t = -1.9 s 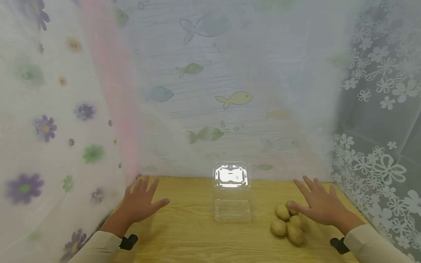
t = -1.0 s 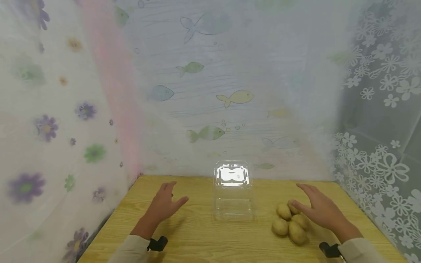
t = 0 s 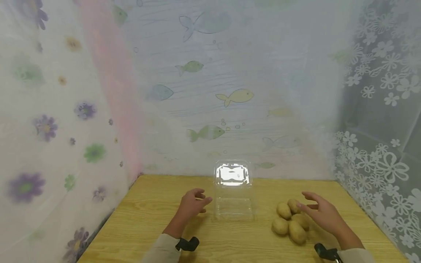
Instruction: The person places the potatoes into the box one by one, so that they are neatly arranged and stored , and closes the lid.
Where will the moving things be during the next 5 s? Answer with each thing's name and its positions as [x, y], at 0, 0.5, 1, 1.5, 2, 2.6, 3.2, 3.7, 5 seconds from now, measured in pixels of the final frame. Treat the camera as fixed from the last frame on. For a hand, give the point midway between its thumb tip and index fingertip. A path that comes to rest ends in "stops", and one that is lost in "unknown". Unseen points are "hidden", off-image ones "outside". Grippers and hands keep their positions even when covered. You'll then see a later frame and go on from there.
clear plastic clamshell box: [234, 192] [234, 192] [234, 193] [233, 196] [232, 200] [230, 204] [231, 206] stops
small yellow potato: [301, 220] [301, 220] [301, 220] [301, 220] [301, 220] [301, 220] [301, 220] [300, 221] [301, 211]
left hand: [206, 194] [211, 196] [212, 199] [211, 202] [209, 206] [207, 211] [208, 214] stops
right hand: [297, 198] [300, 205] [300, 212] [299, 213] [300, 215] [300, 215] [300, 216] [300, 217] [301, 208]

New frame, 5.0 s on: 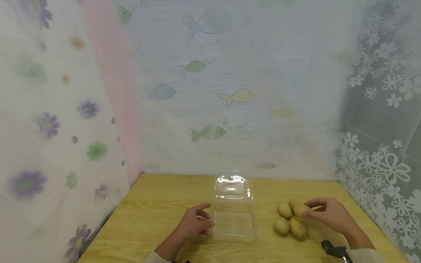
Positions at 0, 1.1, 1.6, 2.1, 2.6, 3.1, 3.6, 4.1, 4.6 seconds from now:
small yellow potato: [302, 211] [275, 196] [261, 193] [247, 195] [236, 198] [227, 204] [223, 208] [223, 211] [222, 215]
right hand: [301, 208] [273, 192] [259, 191] [245, 193] [234, 197] [225, 202] [221, 208] [221, 210] [219, 213]

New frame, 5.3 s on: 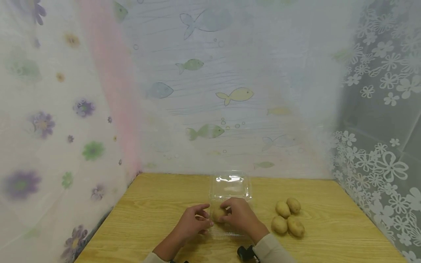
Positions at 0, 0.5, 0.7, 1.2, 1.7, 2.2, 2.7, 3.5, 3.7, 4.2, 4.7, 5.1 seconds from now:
right hand: [218, 214] [220, 214] [220, 214] [220, 213] [224, 206] [233, 201] [243, 197] [268, 186] [274, 185] [280, 186] [285, 192] [287, 195]

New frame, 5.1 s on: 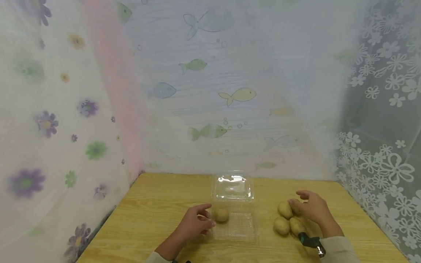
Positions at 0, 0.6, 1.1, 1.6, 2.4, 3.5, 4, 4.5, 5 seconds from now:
small yellow potato: [296, 207] [296, 207] [296, 206] [296, 206] [296, 201] [285, 192] [271, 186] [263, 184] [253, 188]
right hand: [290, 196] [291, 199] [293, 201] [293, 201] [293, 197] [280, 188] [268, 180] [261, 176] [249, 184]

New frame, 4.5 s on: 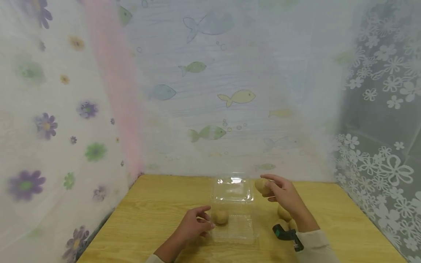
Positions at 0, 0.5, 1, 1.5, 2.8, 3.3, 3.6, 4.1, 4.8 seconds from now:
small yellow potato: [263, 186] [252, 189] [246, 195] [242, 201] [237, 211] [236, 214] stops
right hand: [260, 178] [248, 185] [242, 194] [238, 199] [234, 211] [234, 213] [234, 214] [234, 215] [236, 212]

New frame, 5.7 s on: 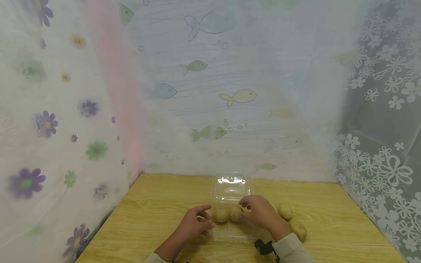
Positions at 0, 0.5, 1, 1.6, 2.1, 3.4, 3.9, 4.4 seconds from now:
right hand: [236, 210] [240, 203] [252, 195] [268, 193] [276, 198] [281, 207] stops

